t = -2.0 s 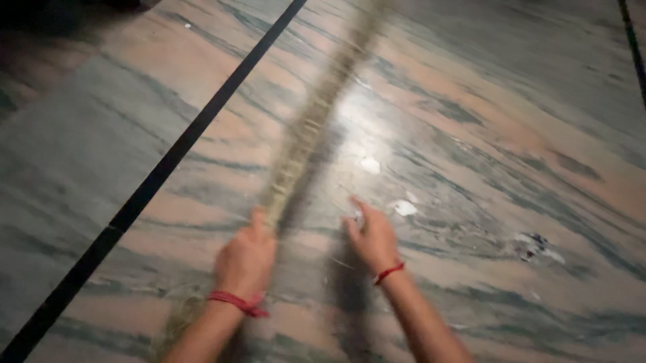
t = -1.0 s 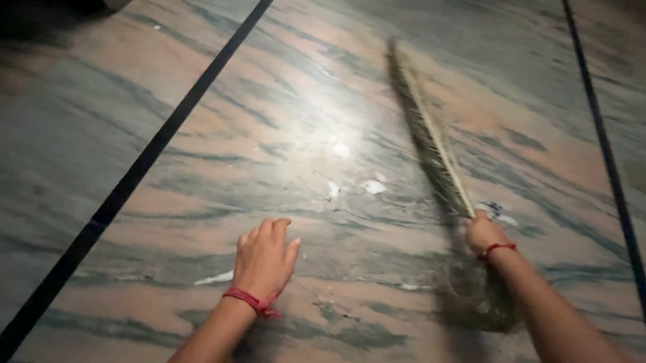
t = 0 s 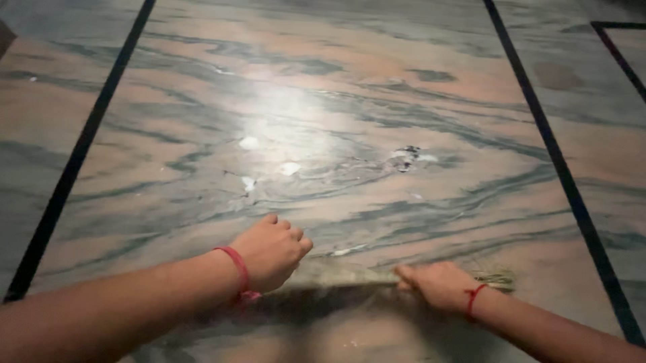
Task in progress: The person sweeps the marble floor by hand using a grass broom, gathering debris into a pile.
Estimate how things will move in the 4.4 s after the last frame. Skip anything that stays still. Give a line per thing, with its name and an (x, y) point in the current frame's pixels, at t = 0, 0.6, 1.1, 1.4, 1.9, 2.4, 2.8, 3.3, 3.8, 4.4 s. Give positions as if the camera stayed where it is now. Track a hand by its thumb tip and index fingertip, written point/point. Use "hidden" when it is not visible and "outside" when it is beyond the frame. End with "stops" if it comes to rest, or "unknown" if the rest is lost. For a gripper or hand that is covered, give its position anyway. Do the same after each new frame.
grass broom: (313, 274) (433, 143) (333, 279) (491, 176) (350, 224) (528, 176) outside (571, 160) (538, 178) (574, 235)
left hand: (291, 263)/(296, 252) (327, 242)/(328, 229) (338, 212)/(339, 203) (337, 213)/(339, 204) (350, 209)/(358, 198) (358, 206)/(365, 193) (379, 208)/(389, 179) (413, 215)/(412, 164) (402, 221)/(415, 174) (392, 227)/(405, 174)
right hand: (403, 287)/(403, 274) (471, 195)/(472, 204) (464, 301)/(465, 294) (559, 243)/(567, 249) (455, 278)/(465, 274) (582, 252)/(589, 263) (632, 262)/(611, 269) (575, 214)/(557, 219) (480, 229)/(469, 234) (511, 279)/(504, 287)

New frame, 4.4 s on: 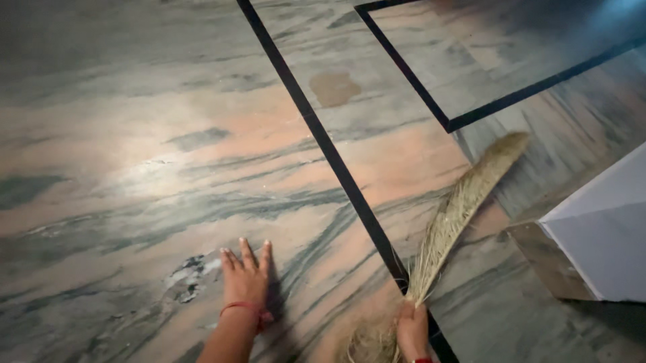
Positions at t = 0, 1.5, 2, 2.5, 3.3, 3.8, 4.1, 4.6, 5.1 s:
grass broom: (446, 232) (499, 216) (491, 195) (445, 193) (326, 193) (117, 195) (117, 255) (388, 161) (172, 237)
left hand: (267, 319)/(265, 241) (283, 308)/(277, 235) (283, 286)/(278, 226) (287, 296)/(282, 233) (232, 267)/(231, 238) (183, 212)/(175, 202) (181, 224)/(181, 210) (183, 222)/(191, 213) (280, 196)/(286, 187)
right hand: (407, 297)/(403, 304) (450, 240)/(452, 238) (451, 223)/(451, 218) (403, 231)/(404, 224) (297, 262)/(302, 260) (253, 304)/(258, 282) (288, 298)/(298, 290) (405, 216)/(408, 225) (329, 323)/(338, 320)

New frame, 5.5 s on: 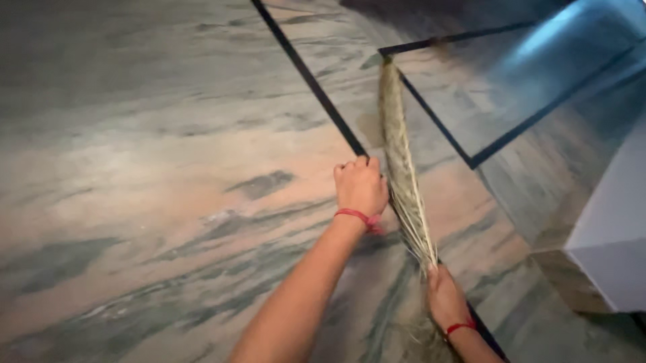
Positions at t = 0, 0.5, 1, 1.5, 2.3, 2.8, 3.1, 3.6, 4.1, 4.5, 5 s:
grass broom: (406, 197) outside outside (203, 128) outside outside outside outside outside outside outside
left hand: (379, 180)/(373, 168) (251, 126)/(237, 111) (105, 188)/(91, 172) (111, 233)/(95, 231) outside outside outside/(0, 223) outside outside outside outside
right hand: (432, 270)/(434, 276) (198, 288)/(200, 275) (94, 272)/(117, 260) (224, 190)/(227, 170) (68, 230)/(55, 196) (83, 195)/(76, 175) (94, 197)/(92, 176) (101, 180)/(96, 150) (73, 165)/(74, 132) (75, 171)/(77, 139) (74, 173)/(72, 140)

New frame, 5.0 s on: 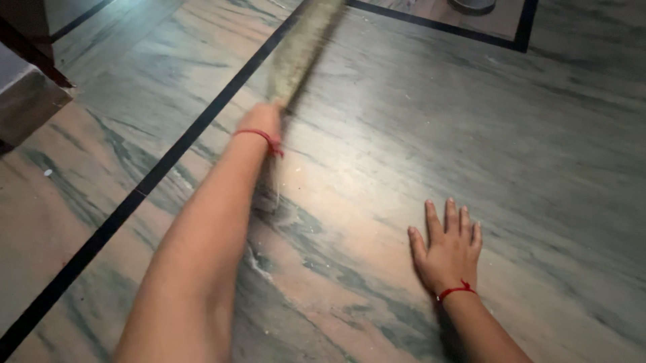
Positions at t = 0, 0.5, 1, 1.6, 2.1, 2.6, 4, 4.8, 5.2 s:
grass broom: (293, 66) (359, 107) (407, 99) (417, 118) (485, 181) (280, 154) (306, 201) (333, 233) (202, 256)
left hand: (279, 116)/(276, 110) (275, 188)/(294, 155) (374, 165)/(381, 150) (377, 203)/(385, 170) (397, 235)/(421, 207) (277, 241)/(271, 211) (281, 305)/(283, 270) (341, 305)/(338, 289) (296, 271)/(293, 250)
right hand: (412, 229)/(430, 200) (413, 235)/(432, 205) (414, 246)/(431, 214) (409, 255)/(427, 222) (416, 249)/(435, 227) (417, 272)/(431, 240) (421, 329)/(431, 294) (355, 312)/(354, 283) (274, 300)/(280, 289)

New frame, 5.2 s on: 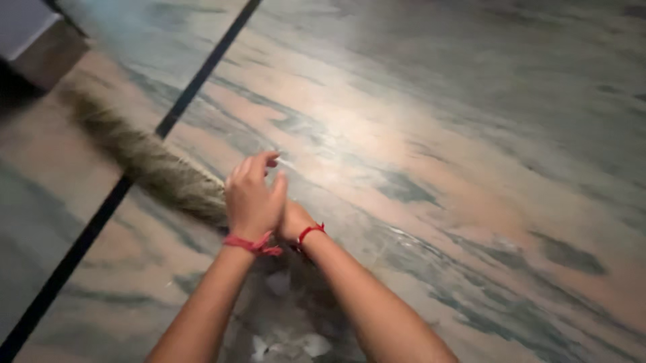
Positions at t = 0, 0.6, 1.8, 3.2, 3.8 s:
grass broom: (187, 187) (480, 187) (612, 234) (470, 274) outside
left hand: (281, 172)/(276, 154) (320, 196)/(312, 150) (455, 222)/(476, 213) (498, 252)/(499, 243) (471, 293)/(473, 276)
right hand: (261, 219)/(265, 212) (473, 235)/(467, 232) (645, 303)/outside outside outside

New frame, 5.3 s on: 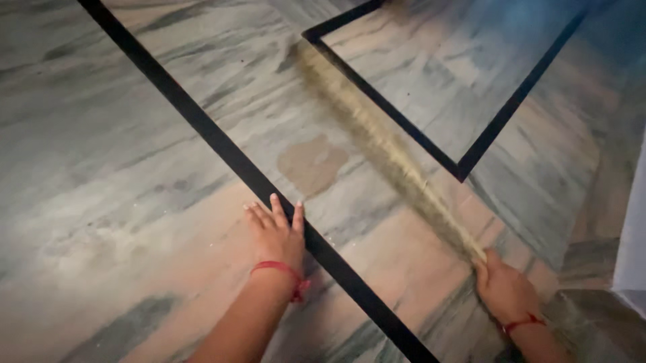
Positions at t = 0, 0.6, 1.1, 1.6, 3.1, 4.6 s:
grass broom: (414, 187) (550, 244) (517, 171) (527, 208) (416, 236) (281, 136)
left hand: (295, 240)/(298, 197) (300, 275)/(311, 212) (314, 241)/(326, 214) (317, 263)/(331, 215) (301, 223)/(304, 178) (243, 182)/(237, 157)
right hand: (479, 264)/(482, 256) (493, 285)/(488, 294) (498, 236)/(495, 242) (500, 239)/(490, 243) (345, 265)/(339, 267) (283, 218)/(281, 222)

